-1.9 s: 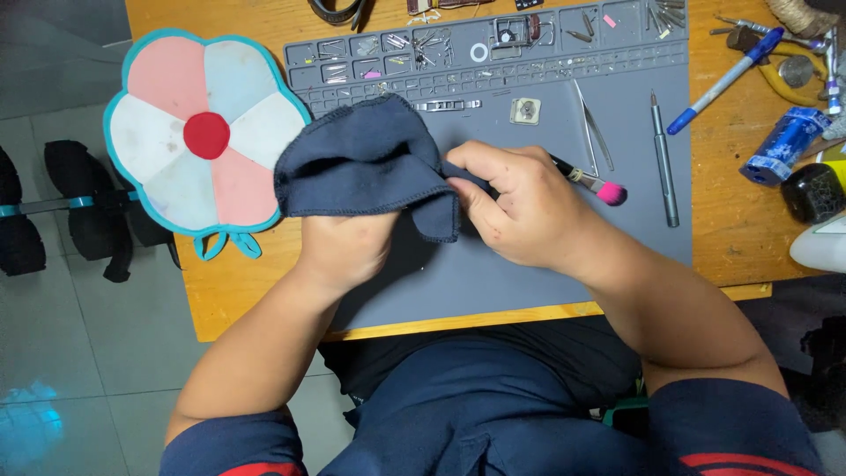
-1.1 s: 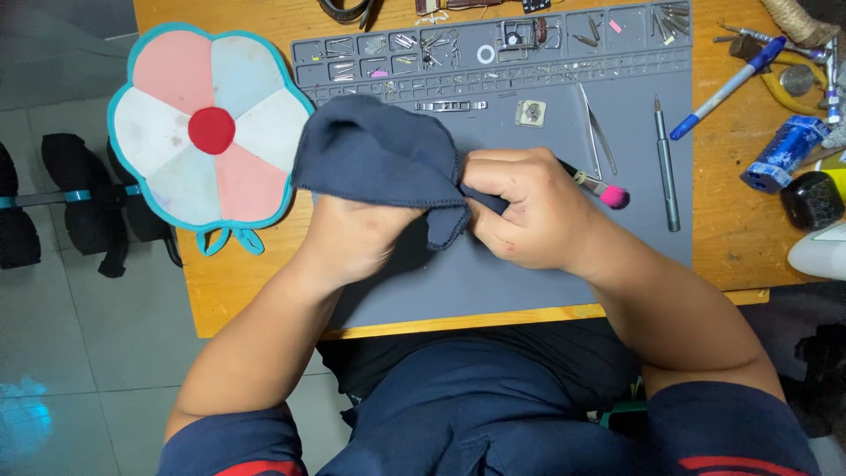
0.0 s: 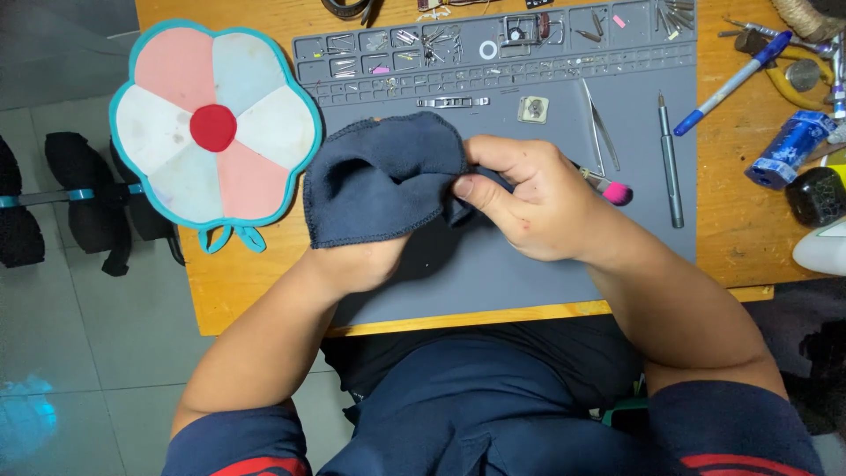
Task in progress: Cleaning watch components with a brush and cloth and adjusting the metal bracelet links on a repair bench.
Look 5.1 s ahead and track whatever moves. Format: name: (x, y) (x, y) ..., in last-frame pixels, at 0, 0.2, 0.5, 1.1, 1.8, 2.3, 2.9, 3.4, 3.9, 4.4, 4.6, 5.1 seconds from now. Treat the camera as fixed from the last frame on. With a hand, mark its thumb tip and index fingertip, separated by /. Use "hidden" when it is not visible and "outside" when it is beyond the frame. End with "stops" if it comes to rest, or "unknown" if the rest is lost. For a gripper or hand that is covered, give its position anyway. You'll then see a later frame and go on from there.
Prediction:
dark blue cleaning cloth: (385, 177) (384, 184) (390, 186) (390, 174) (392, 185) (393, 186) (397, 178) (395, 176) (389, 172) (381, 158) (387, 173) (397, 173)
left hand: (420, 184)/(457, 167) (424, 186)/(443, 171) (443, 180)/(440, 153) (453, 171)/(458, 176) (444, 177)/(451, 157) (449, 171)/(454, 165) (429, 157)/(434, 166) (435, 153)/(455, 168) (449, 179)/(444, 177) (427, 181)/(437, 152) (452, 167)/(410, 183) (425, 187)/(449, 154)
right hand: (453, 172)/(435, 175) (454, 184)/(460, 193) (462, 178)/(452, 175) (454, 181)/(453, 175) (482, 163)/(454, 186) (463, 170)/(458, 183) (465, 172)/(453, 182) (479, 174)/(446, 177) (462, 183)/(463, 184) (475, 182)/(451, 183) (471, 186)/(464, 198) (490, 187)/(452, 181)

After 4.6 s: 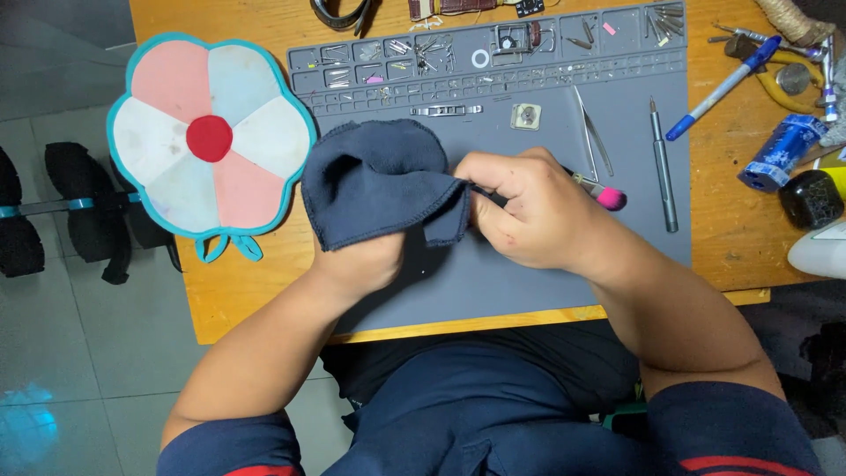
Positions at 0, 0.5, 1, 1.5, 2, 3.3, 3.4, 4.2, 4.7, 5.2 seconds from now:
dark blue cleaning cloth: (382, 181) (392, 181) (398, 189) (391, 183) (357, 149) (372, 222) (366, 215) (361, 194) (225, 127) (237, 105)
silver metal bracelet link section: hidden hidden hidden hidden hidden hidden (432, 224) (423, 214) (484, 129) (486, 114)
left hand: (445, 175)/(404, 191) (419, 195)/(443, 162) (453, 187)/(465, 201) (418, 182)/(456, 176) (388, 161)/(402, 113) (357, 234)/(409, 183) (369, 241)/(418, 199) (374, 214)/(390, 192) (215, 152)/(236, 167) (392, 193)/(384, 162)
right hand: (466, 193)/(459, 204) (485, 194)/(447, 188) (464, 180)/(463, 191) (493, 214)/(488, 220) (464, 169)/(467, 129) (447, 216)/(431, 204) (436, 224)/(422, 203) (431, 203)/(419, 200) (500, 134)/(491, 117) (484, 129)/(483, 112)

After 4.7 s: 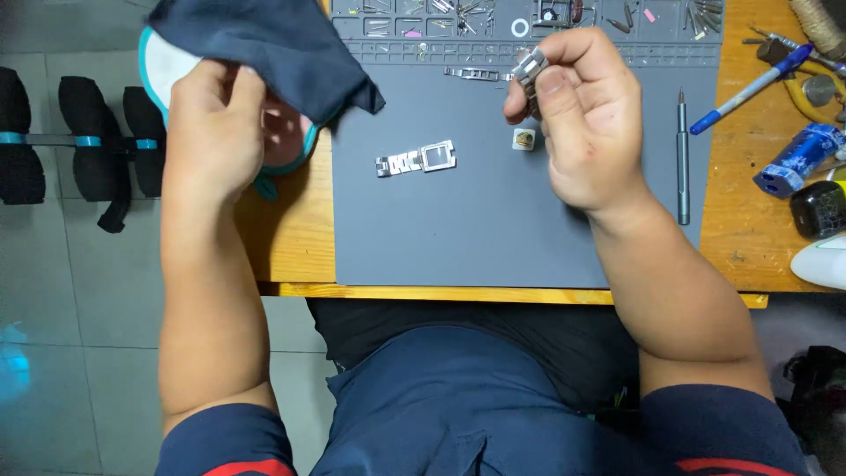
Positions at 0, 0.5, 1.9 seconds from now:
dark blue cleaning cloth: (271, 46) (285, 27) (285, 27)
left hand: (256, 72)/(274, 92) (427, 132)/(422, 102) (453, 206)/(422, 147)
right hand: (546, 74)/(537, 61) (529, 72)/(527, 60) (513, 78)/(506, 63)

